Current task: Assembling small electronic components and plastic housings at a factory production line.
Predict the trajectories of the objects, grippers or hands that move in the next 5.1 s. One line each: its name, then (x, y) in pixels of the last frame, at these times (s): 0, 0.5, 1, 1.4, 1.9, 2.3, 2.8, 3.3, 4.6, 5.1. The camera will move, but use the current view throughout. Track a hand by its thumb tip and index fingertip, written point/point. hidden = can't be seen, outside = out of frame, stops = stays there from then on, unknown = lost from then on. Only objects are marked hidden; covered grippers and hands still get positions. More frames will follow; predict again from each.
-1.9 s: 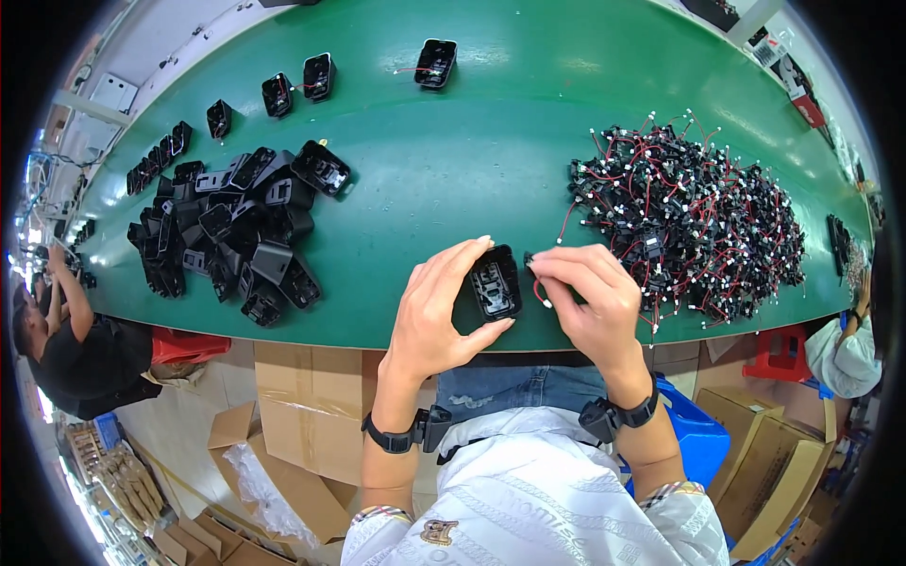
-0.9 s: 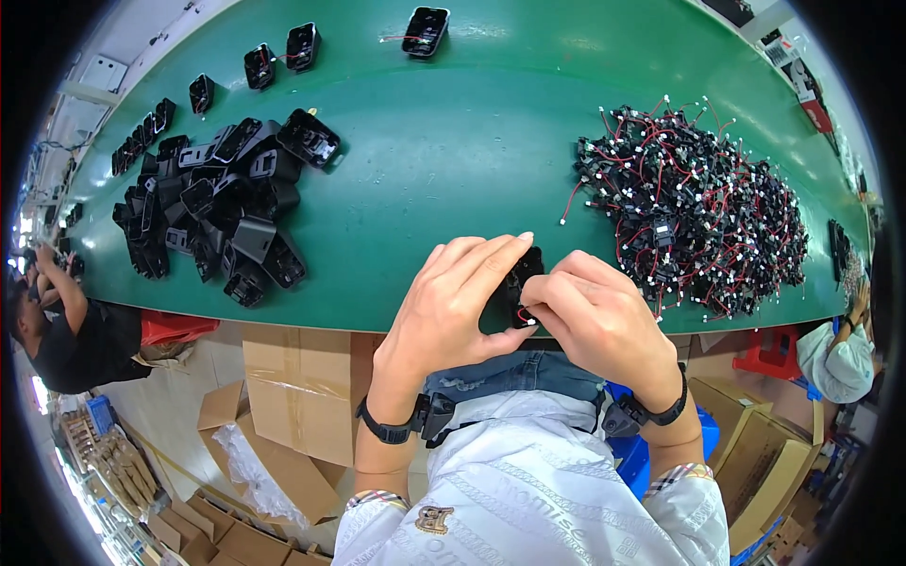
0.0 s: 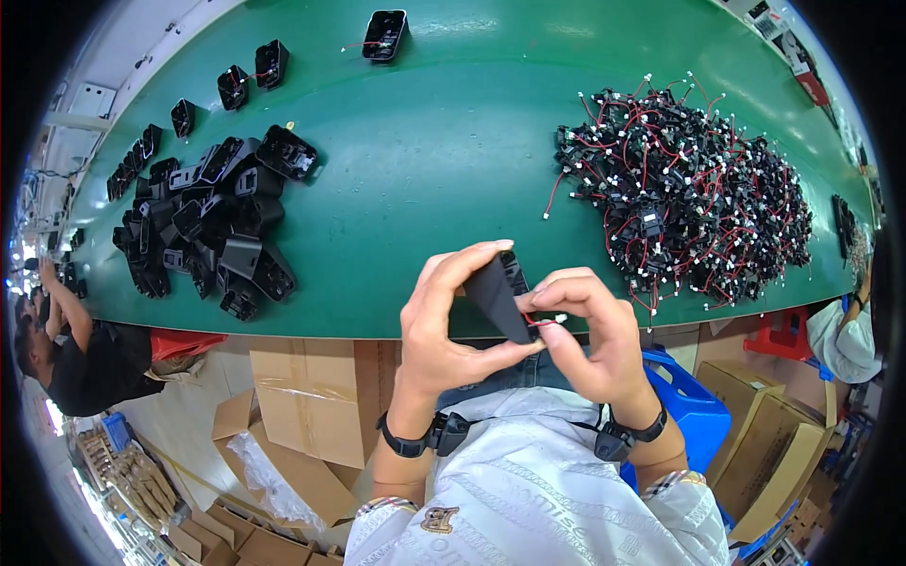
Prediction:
black plastic housing: (500, 297) (528, 290) (423, 99) (419, 23) (389, 32) stops
black plastic housing: (289, 153) (289, 153) (289, 153) (289, 153) (289, 153) (349, 166) (483, 277) (442, 274) (509, 310) (516, 308)
small black component with red wire: hidden hidden hidden hidden hidden hidden hidden (532, 222) (513, 315) (532, 329)
small black component with red wire: hidden hidden hidden hidden hidden (541, 192) (519, 202) hidden (539, 218) (539, 218)
left hand: (528, 338)/(491, 243) (554, 302)/(519, 231) (463, 262)/(401, 195) (467, 255)/(449, 212) (376, 209)/(343, 171) (417, 228)/(387, 187) (466, 278)/(477, 218) (446, 279)/(418, 210) (526, 339)/(490, 257) (526, 325)/(497, 262)
right hand: (537, 333)/(538, 298) (587, 285)/(559, 271) (492, 112)/(490, 88) (423, 52)/(429, 37) (476, 122)/(483, 65) (517, 264)/(528, 218) (525, 216)/(521, 204) (533, 231)/(529, 215) (530, 326)/(526, 314) (544, 332)/(554, 333)

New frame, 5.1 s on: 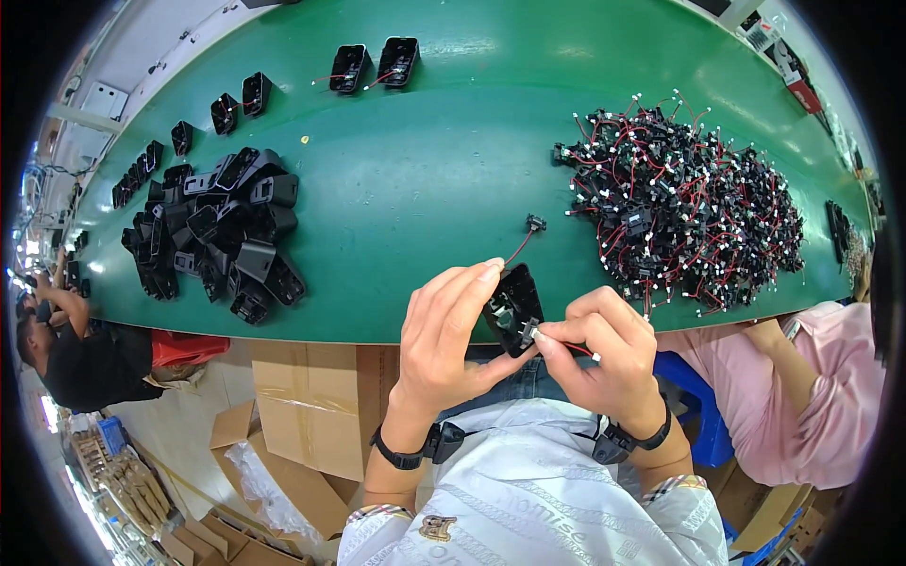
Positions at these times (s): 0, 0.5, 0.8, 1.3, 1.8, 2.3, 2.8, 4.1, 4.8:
black plastic housing: (514, 310) (536, 315) (534, 307) (533, 302) (534, 325) (546, 303) (430, 88) (384, 64) (384, 64)
black plastic housing: (285, 280) (285, 280) (285, 280) (285, 280) (285, 280) (285, 280) (285, 280) (275, 262) (418, 291)
small black component with red wire: (534, 225) (534, 225) (534, 225) (534, 225) (534, 225) (534, 225) (534, 225) (533, 244) (519, 282)
left hand: (524, 331)/(496, 268) (535, 334)/(522, 290) (538, 333)/(517, 271) (537, 329)/(517, 264) (539, 352)/(522, 281) (566, 331)/(535, 266) (482, 282)/(444, 232) (308, 250)/(257, 223) (428, 281)/(404, 240)
right hand: (541, 336)/(550, 335) (545, 334)/(564, 337) (552, 324)/(575, 330) (534, 329)/(559, 326) (553, 367)/(538, 331) (577, 315)/(544, 324) (431, 112)/(448, 102) (533, 246)/(539, 231) (524, 278)/(521, 266)

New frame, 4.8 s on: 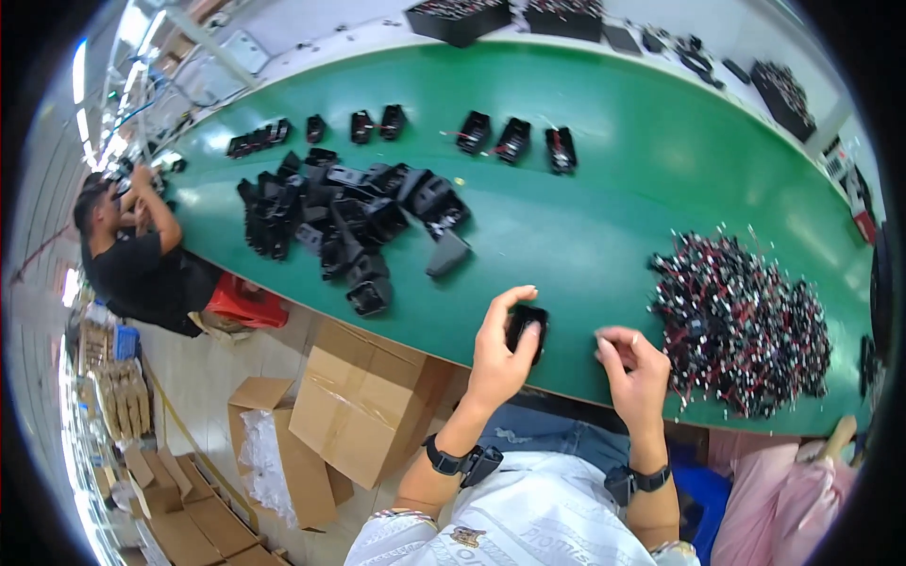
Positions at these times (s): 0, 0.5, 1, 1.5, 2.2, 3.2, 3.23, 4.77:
black plastic housing: (527, 333) (586, 366) (595, 361) (604, 361) (606, 361) (610, 370) (610, 370) (636, 357)
small black component with red wire: (602, 351) (613, 371) (613, 379) (621, 377) (604, 387) (600, 397) (599, 398) hidden
left hand: (535, 328)/(529, 291) (596, 406)/(581, 308) (595, 402)/(592, 312) (601, 399)/(601, 315) (595, 400)/(602, 315) (598, 409)/(612, 333) (598, 410)/(614, 335) (621, 396)/(632, 325)
right hand: (604, 350)/(606, 339) (616, 378)/(620, 367) (619, 383)/(629, 379) (624, 384)/(628, 373) (608, 397)/(616, 388) (606, 402)/(613, 390) (605, 403)/(612, 392) (613, 405)/(623, 380)

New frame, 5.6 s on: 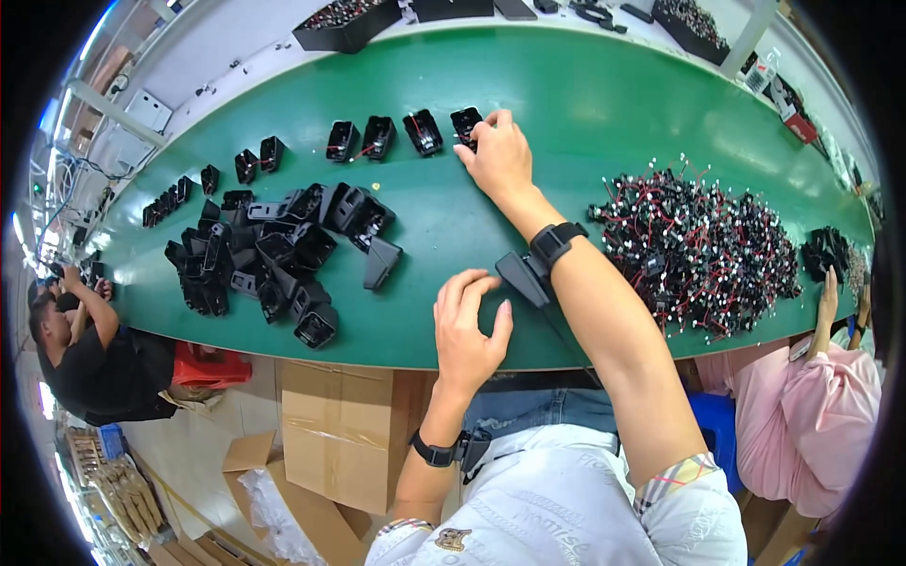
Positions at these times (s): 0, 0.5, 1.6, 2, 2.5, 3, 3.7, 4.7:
black plastic housing: (469, 127) (449, 127) stops
black plastic housing: (381, 263) (381, 263) (494, 293) (503, 287) (503, 287) (503, 287) (520, 315) (543, 322)
small black component with red wire: hidden hidden (550, 259) (541, 291) (530, 308) (533, 345) (525, 333) (534, 335)
left hand: (504, 306)/(493, 282) (390, 289)/(360, 265) (518, 322)/(477, 257) (540, 310)/(513, 270) (519, 317)/(512, 309) (523, 346)/(529, 336) (529, 346)/(519, 269) (541, 346)/(531, 280)
right hand: (460, 147)/(476, 137) (548, 234)/(555, 193) (550, 274)/(545, 251) (548, 292)/(549, 277) (544, 326)/(545, 307) (545, 360)/(541, 341) (538, 334)/(537, 324) (548, 362)/(547, 336)

